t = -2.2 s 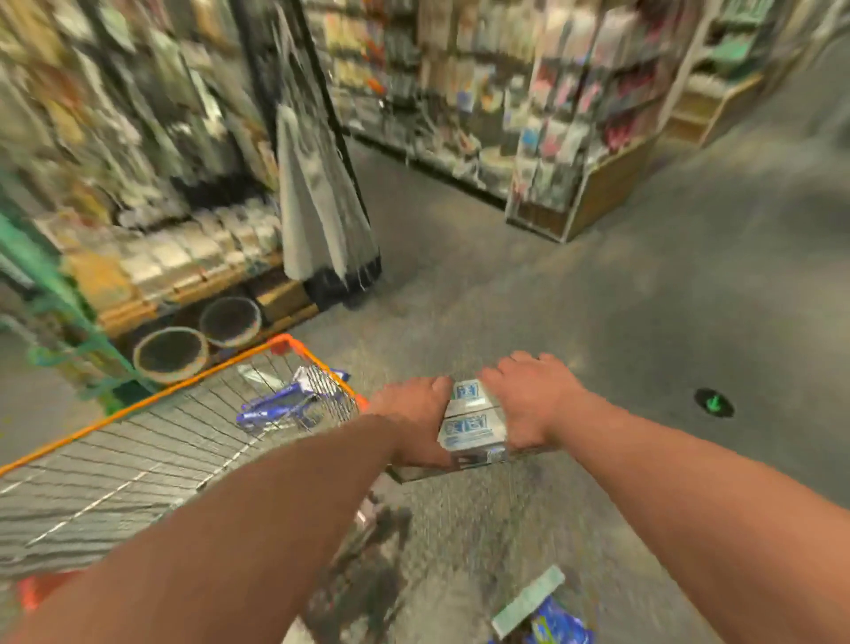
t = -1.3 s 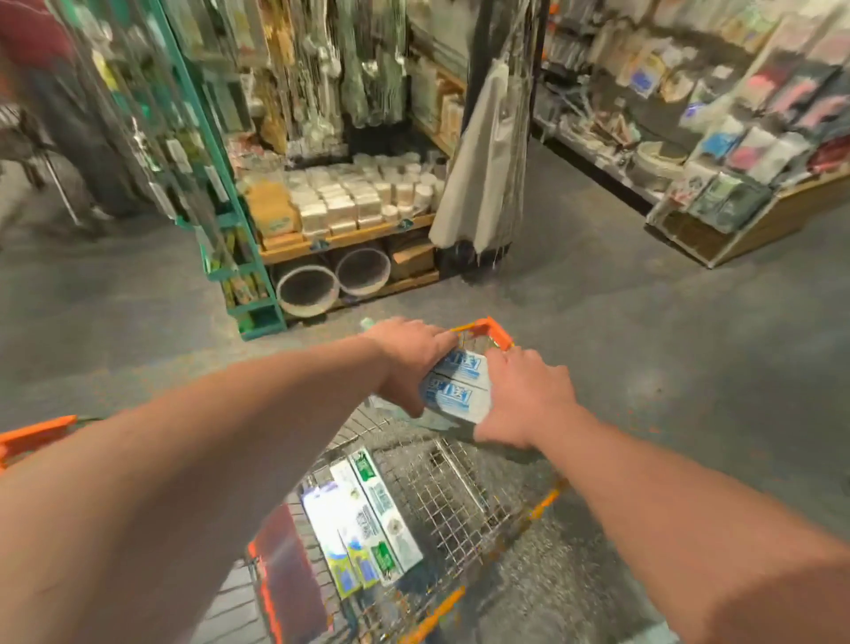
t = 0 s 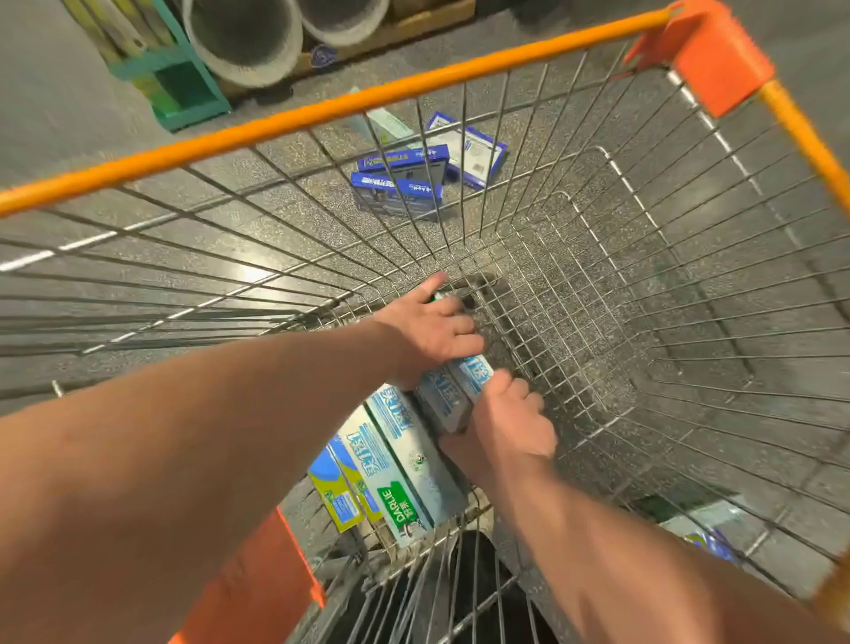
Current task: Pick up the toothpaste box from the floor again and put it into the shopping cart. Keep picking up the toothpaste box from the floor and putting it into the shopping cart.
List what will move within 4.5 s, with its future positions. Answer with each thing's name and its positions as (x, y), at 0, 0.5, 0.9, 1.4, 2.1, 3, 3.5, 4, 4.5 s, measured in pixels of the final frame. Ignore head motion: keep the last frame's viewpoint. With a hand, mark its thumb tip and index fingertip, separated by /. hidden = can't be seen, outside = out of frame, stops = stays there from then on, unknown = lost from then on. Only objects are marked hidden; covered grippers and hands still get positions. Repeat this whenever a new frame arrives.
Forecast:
slim blue and lime toothpaste box: hidden hidden hidden hidden (711, 604) (711, 604) (711, 604) (699, 597) (711, 641)
left hand: (414, 379)/(479, 343) (425, 408)/(475, 338) (415, 395)/(474, 315) unknown
right hand: (467, 427)/(498, 408) (443, 415)/(483, 397) (512, 407)/(528, 373) unknown

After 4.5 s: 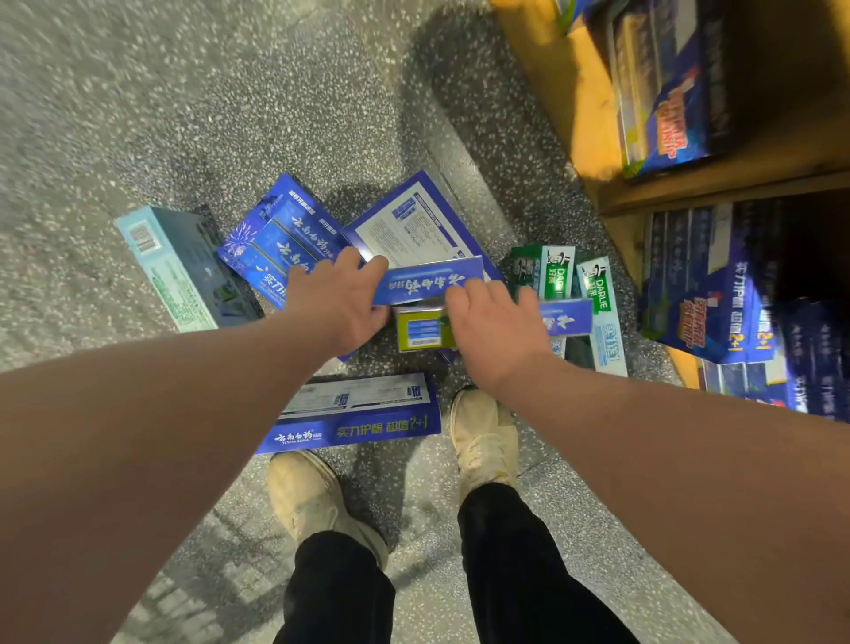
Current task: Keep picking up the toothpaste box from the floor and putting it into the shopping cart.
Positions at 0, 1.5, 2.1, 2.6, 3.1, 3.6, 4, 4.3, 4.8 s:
slim blue and lime toothpaste box: (402, 283) (369, 291) hidden hidden hidden hidden hidden outside outside
slim blue and lime toothpaste box: (494, 323) (375, 339) hidden hidden hidden hidden hidden outside outside
left hand: (387, 304)/(377, 265) (354, 362)/(331, 269) unknown
right hand: (485, 346)/(459, 301) (424, 344)/(397, 263) unknown

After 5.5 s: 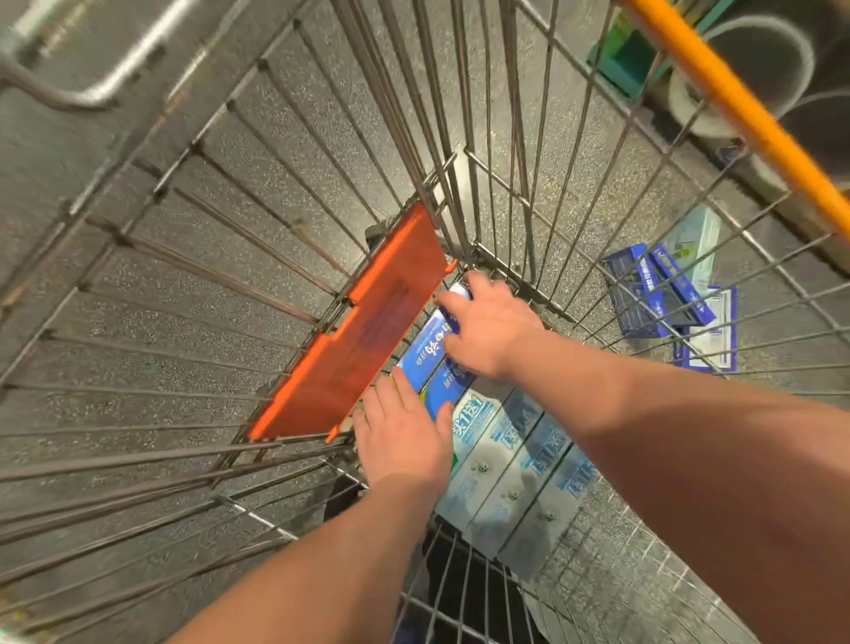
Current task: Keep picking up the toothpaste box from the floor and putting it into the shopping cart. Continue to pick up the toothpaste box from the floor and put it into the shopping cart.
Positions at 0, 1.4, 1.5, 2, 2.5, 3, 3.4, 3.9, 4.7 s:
slim blue and lime toothpaste box: (428, 352) outside outside hidden hidden hidden hidden hidden hidden
slim blue and lime toothpaste box: (448, 384) outside outside hidden hidden hidden hidden hidden hidden

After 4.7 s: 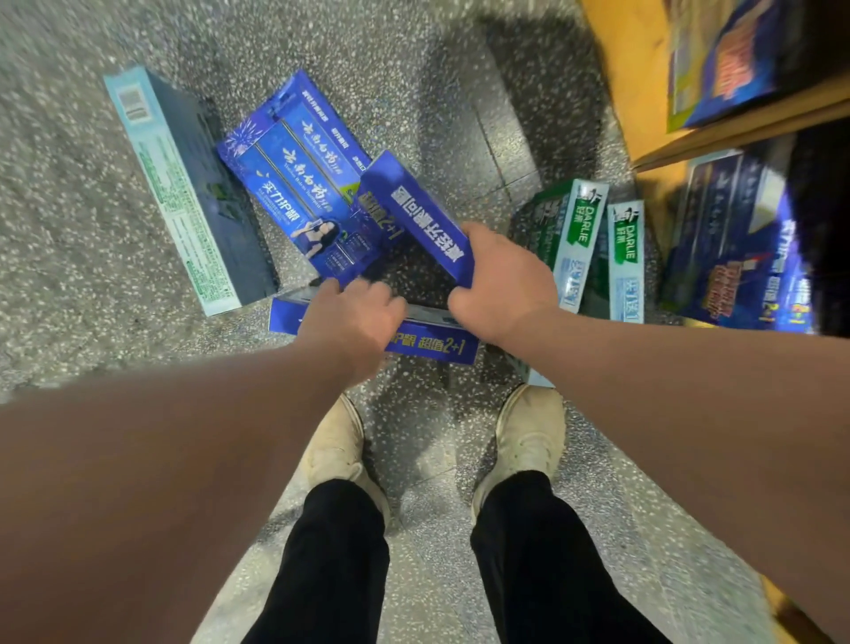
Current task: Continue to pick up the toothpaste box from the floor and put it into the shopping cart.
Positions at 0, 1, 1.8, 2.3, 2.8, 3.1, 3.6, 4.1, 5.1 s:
dark blue toothpaste multipack with white back: (376, 331) (372, 342) (386, 360) (404, 364) (400, 369) (28, 521) hidden hidden hidden
dark blue toothpaste multipack with white back: (428, 228) (378, 306) (386, 325) (405, 329) (399, 328) hidden hidden hidden hidden
left hand: (388, 336)/(393, 307) (328, 347)/(320, 262) (351, 378)/(348, 295) (362, 370)/(373, 320) (335, 380)/(340, 322) unknown
right hand: (453, 292)/(455, 236) (423, 344)/(399, 299) (405, 397)/(402, 291) (436, 382)/(437, 318) (438, 393)/(433, 314) unknown

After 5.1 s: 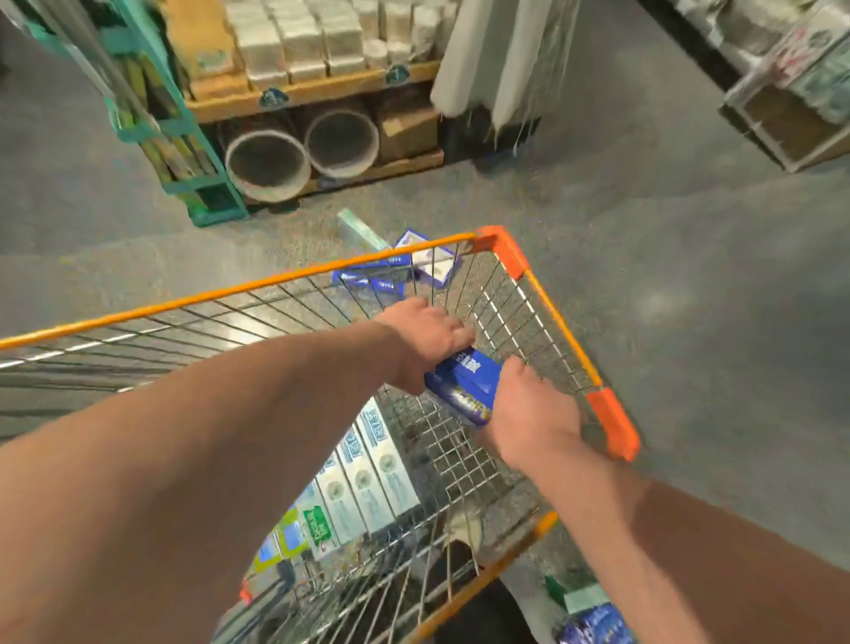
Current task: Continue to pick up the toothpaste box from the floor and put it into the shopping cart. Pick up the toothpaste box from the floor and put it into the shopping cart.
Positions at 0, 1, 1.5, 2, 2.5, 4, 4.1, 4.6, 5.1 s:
dark blue toothpaste multipack with white back: (458, 396) (398, 437) stops
dark blue toothpaste multipack with white back: (474, 372) (413, 414) (412, 412) (426, 430) stops
left hand: (424, 382)/(461, 341) (394, 417)/(425, 391) (386, 432)/(426, 374) (438, 406)/(458, 343) outside (644, 625)/(636, 586) (632, 622)/(623, 576) (610, 604)/(620, 569) (610, 612)/(613, 581)
right hand: (481, 417)/(506, 375) (391, 453)/(435, 409) (395, 421)/(424, 418) (482, 425)/(525, 385) outside outside outside (611, 629)/outside (630, 628)/outside

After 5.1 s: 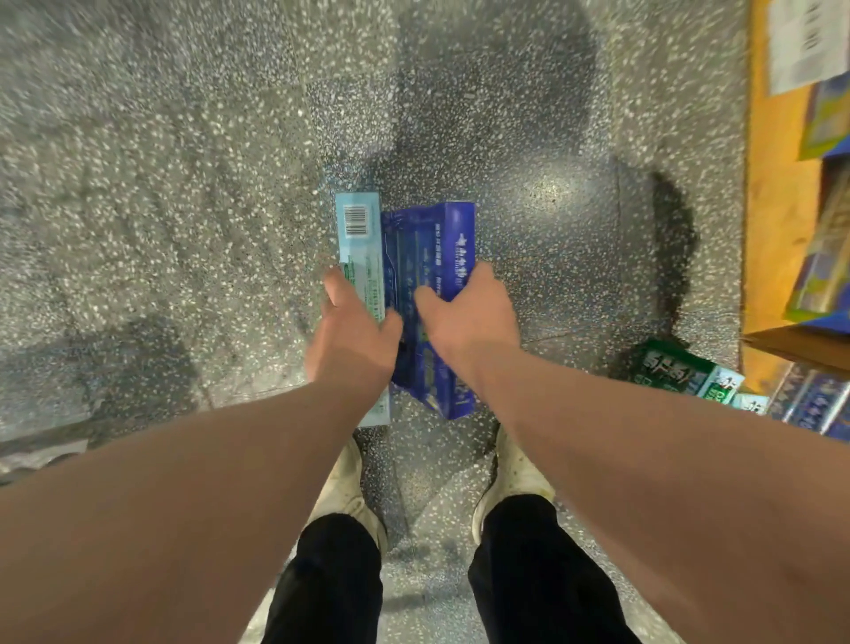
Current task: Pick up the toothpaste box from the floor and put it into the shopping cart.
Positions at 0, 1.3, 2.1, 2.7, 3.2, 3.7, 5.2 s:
blue toothpaste multipack with portrait: (436, 305) (383, 333) hidden hidden hidden hidden hidden
left hand: (388, 307)/(338, 271) (383, 357)/(314, 299) unknown
right hand: (416, 287)/(455, 286) (403, 321)/(340, 265) unknown

